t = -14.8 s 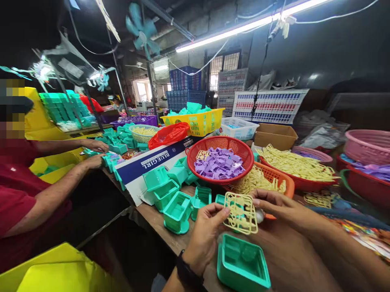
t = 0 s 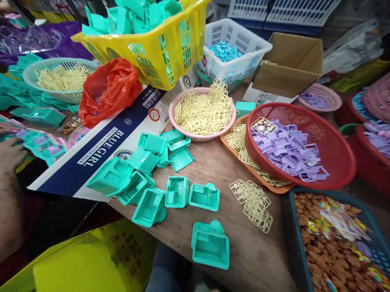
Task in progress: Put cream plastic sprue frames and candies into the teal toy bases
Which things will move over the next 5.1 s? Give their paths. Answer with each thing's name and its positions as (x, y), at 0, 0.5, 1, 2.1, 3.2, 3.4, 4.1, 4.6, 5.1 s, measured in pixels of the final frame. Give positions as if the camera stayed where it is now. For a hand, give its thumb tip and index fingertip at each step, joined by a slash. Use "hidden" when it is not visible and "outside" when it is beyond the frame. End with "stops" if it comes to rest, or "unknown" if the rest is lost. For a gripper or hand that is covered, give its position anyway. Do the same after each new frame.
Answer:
teal toy base: (210, 247) (210, 247) (210, 247) (226, 287) (226, 272) stops
cream plastic sprue frame: hidden hidden (249, 247) outside (211, 274) (208, 274) (217, 286) (228, 291) (223, 257)
cream plastic sprue frame: hidden hidden hidden hidden (243, 199) (240, 196) (259, 261) outside (257, 278)

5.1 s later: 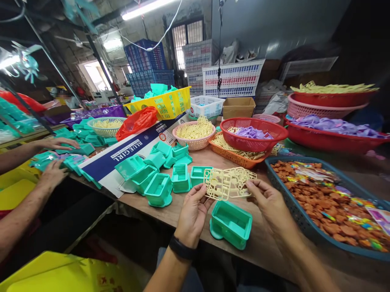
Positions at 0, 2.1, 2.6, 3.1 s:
red basket of purple parts: (253, 135) (259, 115) (286, 130) (358, 168)
right hand: (246, 179)/(246, 182) (270, 123)/(272, 122) unknown

